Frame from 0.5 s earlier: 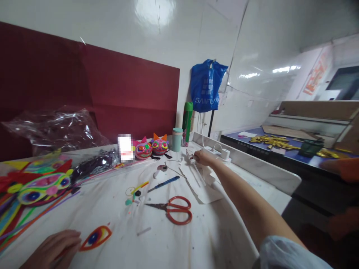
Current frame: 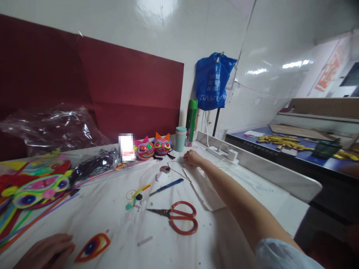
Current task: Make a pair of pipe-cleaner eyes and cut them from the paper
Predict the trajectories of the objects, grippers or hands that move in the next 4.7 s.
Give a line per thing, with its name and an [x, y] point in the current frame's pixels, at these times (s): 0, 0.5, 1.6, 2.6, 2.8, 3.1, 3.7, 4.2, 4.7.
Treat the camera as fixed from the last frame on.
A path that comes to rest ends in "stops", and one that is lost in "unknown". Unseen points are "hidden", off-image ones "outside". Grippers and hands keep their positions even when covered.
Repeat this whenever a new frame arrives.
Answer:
red-handled scissors: [174, 215] [174, 215] [174, 215] [172, 215] [180, 208] stops
blue craft knife: [168, 186] [168, 186] [168, 186] [168, 186] [168, 186] [164, 190] [165, 177] [178, 178] hidden

